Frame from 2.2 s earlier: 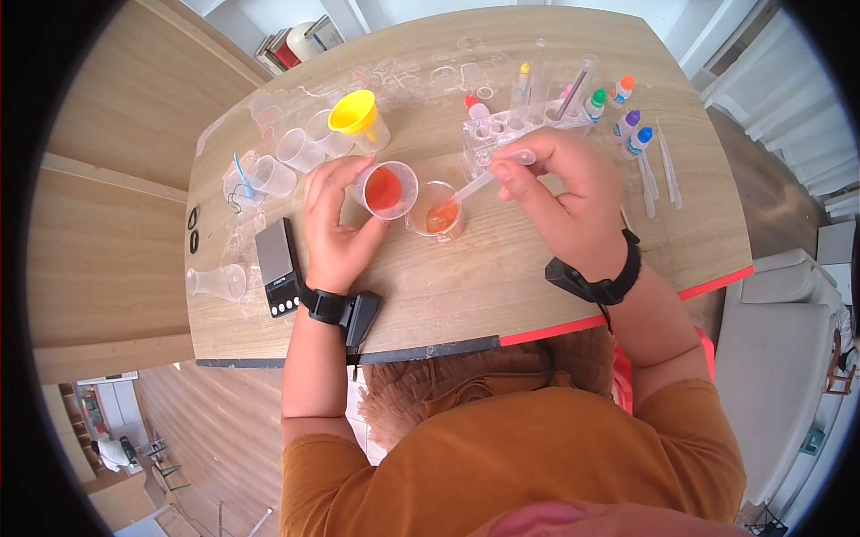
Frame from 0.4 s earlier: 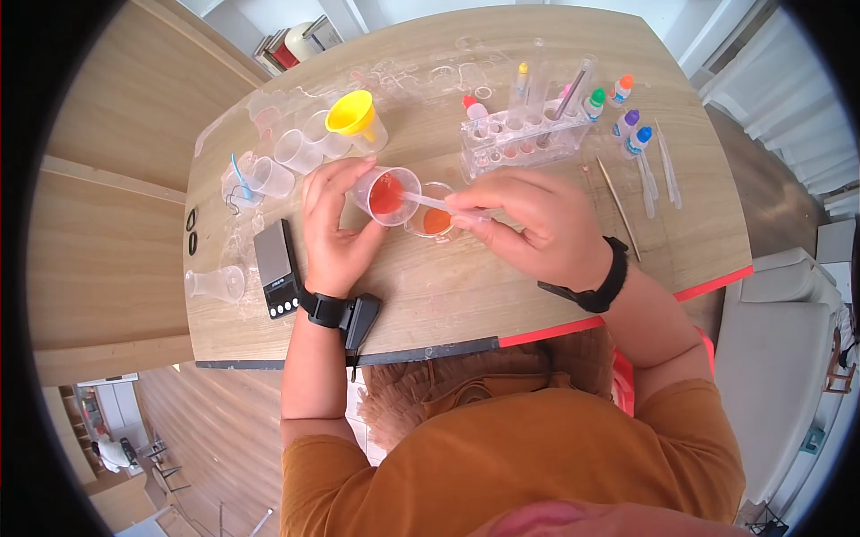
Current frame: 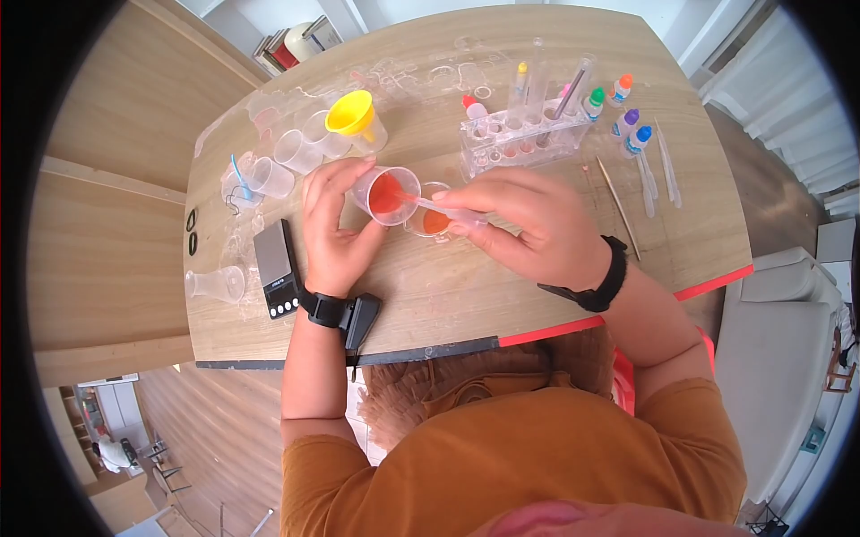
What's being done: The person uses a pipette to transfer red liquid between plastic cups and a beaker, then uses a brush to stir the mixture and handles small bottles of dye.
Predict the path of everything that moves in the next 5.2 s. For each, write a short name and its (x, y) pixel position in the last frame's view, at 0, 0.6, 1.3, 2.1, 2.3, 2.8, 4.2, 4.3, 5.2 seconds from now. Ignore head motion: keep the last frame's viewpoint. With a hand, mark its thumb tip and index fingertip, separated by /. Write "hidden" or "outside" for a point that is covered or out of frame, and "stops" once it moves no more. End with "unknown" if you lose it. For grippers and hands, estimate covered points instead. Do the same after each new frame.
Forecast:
clear plastic pipette: (441, 208) (492, 166) (482, 190) (453, 179) (446, 200) (444, 203) (490, 181) (484, 189) (463, 178)
right hand: (465, 225)/(444, 202) (515, 167)/(505, 143) (487, 188)/(498, 177) (484, 200)/(469, 168) (465, 221)/(450, 192) (468, 219)/(450, 197) (505, 171)/(505, 160) (493, 181)/(499, 172) (491, 193)/(479, 164)

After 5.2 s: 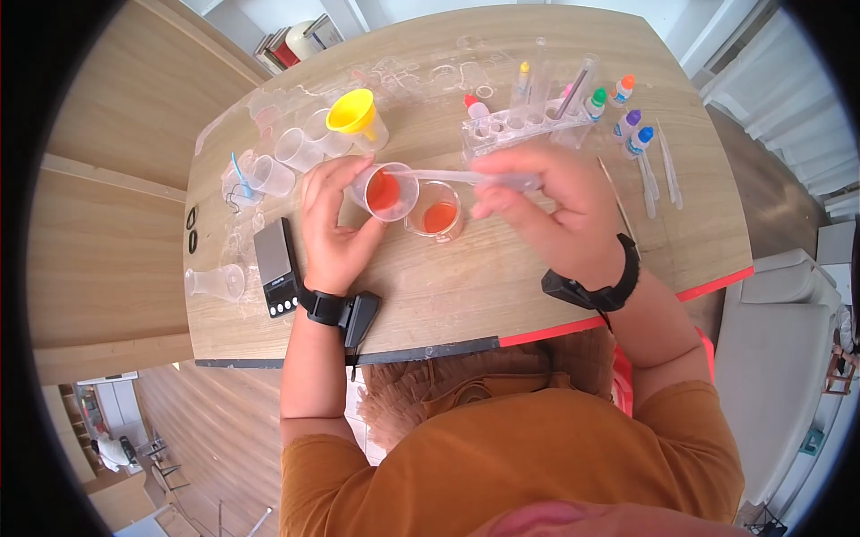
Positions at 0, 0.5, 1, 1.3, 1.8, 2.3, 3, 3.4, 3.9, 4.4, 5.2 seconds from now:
clear plastic pipette: (465, 177) (444, 201) (451, 197) (467, 178) (501, 171) (480, 188) (454, 189) (443, 205) (447, 204) (474, 179) (483, 193)
right hand: (493, 192)/(481, 163) (469, 221)/(450, 197) (472, 213)/(455, 186) (488, 194)/(479, 162) (513, 165)/(511, 151) (487, 185)/(499, 176) (480, 206)/(471, 174) (467, 222)/(450, 202) (468, 222)/(453, 194) (494, 193)/(486, 161) (489, 187)/(496, 176)

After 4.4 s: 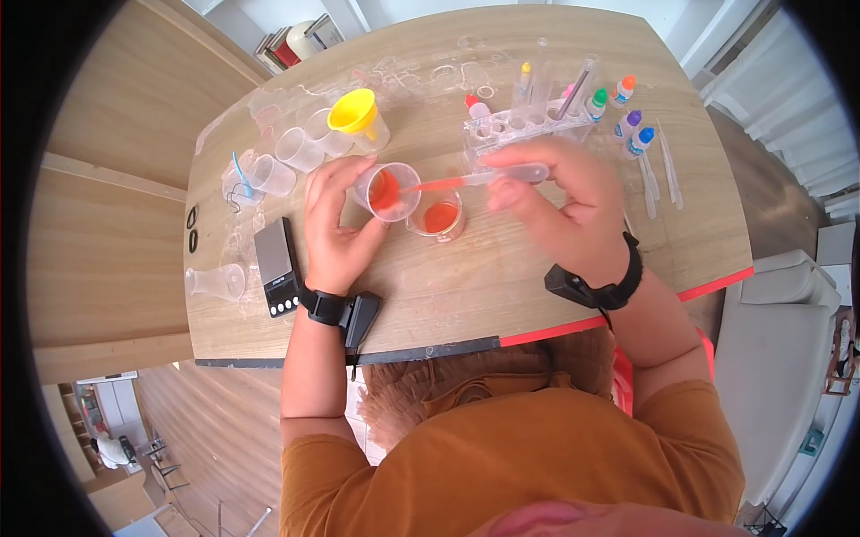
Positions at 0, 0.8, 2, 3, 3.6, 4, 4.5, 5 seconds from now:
clear plastic pipette: (476, 179) (484, 192) (445, 205) (475, 178) (486, 186) (484, 191) (468, 179) (445, 203)
right hand: (495, 192)/(488, 161) (491, 187)/(498, 176) (466, 224)/(449, 201) (493, 186)/(484, 160) (496, 178)/(499, 168) (493, 183)/(498, 174) (494, 190)/(482, 162) (470, 218)/(450, 196)

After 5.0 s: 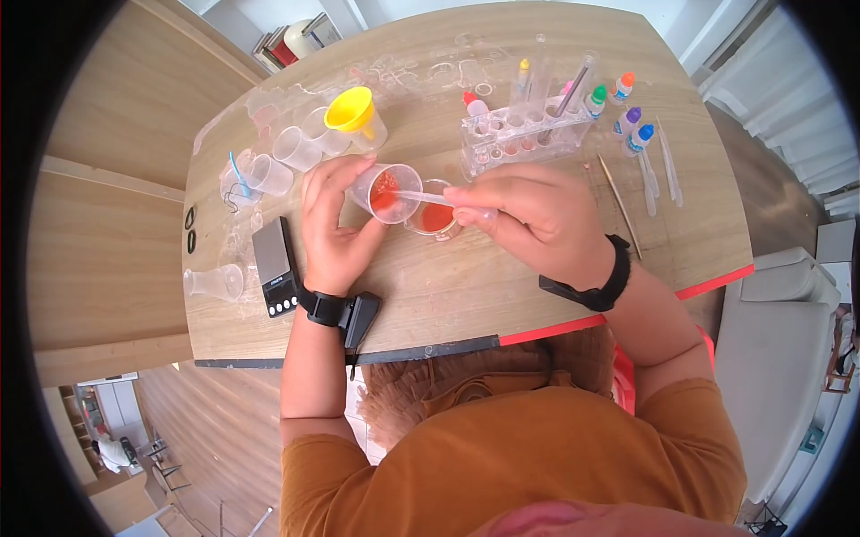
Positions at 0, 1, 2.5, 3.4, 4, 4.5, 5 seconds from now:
clear plastic pipette: (443, 201) (493, 169) (451, 197) (445, 203) (502, 166) (485, 186) (492, 181)
right hand: (469, 217)/(448, 194) (510, 173)/(501, 148) (473, 215)/(460, 185) (466, 222)/(448, 194) (523, 161)/(513, 136) (495, 178)/(495, 168) (503, 175)/(501, 165)

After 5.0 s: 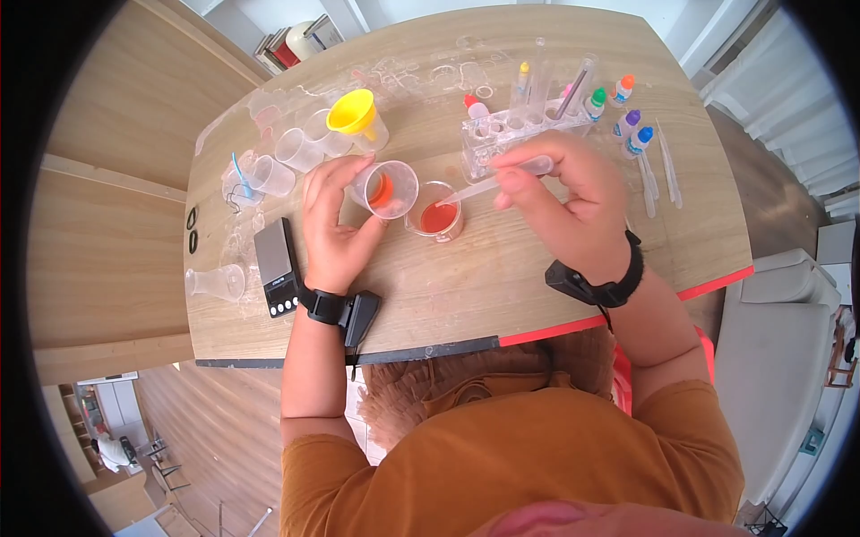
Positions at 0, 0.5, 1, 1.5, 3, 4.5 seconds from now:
clear plastic pipette: (492, 183) (444, 195) (443, 205) (445, 205) (486, 193) (446, 198)
right hand: (502, 177)/(500, 167) (470, 214)/(455, 185) (469, 220)/(452, 200) (465, 221)/(450, 196) (494, 187)/(498, 180) (467, 217)/(454, 188)

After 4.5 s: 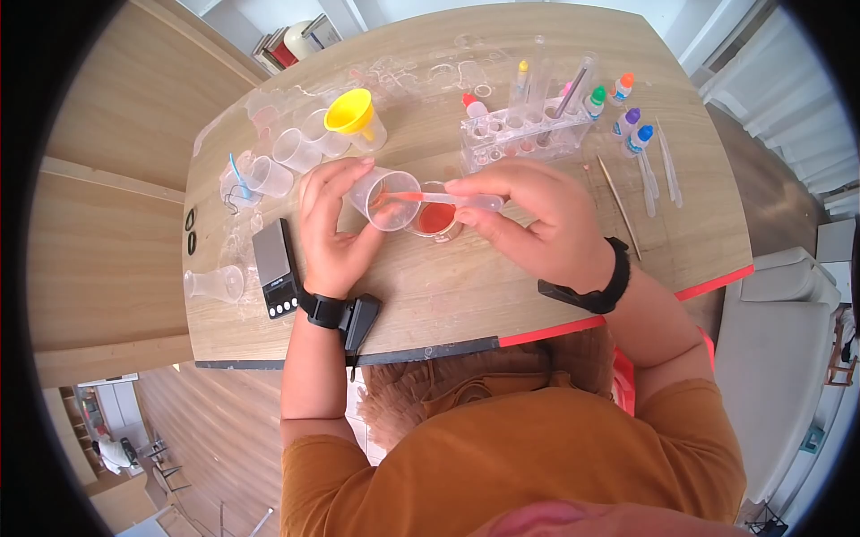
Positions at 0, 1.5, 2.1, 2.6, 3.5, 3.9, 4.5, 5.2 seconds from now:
clear plastic cup: (387, 197) (383, 190) (386, 195) (386, 198) (384, 195) (382, 191) (374, 175) (390, 185)
clear plastic pipette: (445, 199) (486, 191) (445, 201) (438, 205) (460, 186) (494, 188) (465, 204) (463, 216)
left hand: (389, 206)/(369, 163) (387, 201)/(366, 160) (389, 204)/(369, 163) (388, 206)/(369, 163) (386, 204)/(367, 162) (383, 201)/(363, 161) (386, 197)/(358, 157) (407, 215)/(387, 172)
right hand: (466, 218)/(453, 189) (496, 185)/(501, 172) (466, 222)/(454, 193) (466, 224)/(450, 202) (483, 203)/(475, 173) (508, 178)/(512, 167) (475, 205)/(476, 190) (460, 235)/(458, 212)

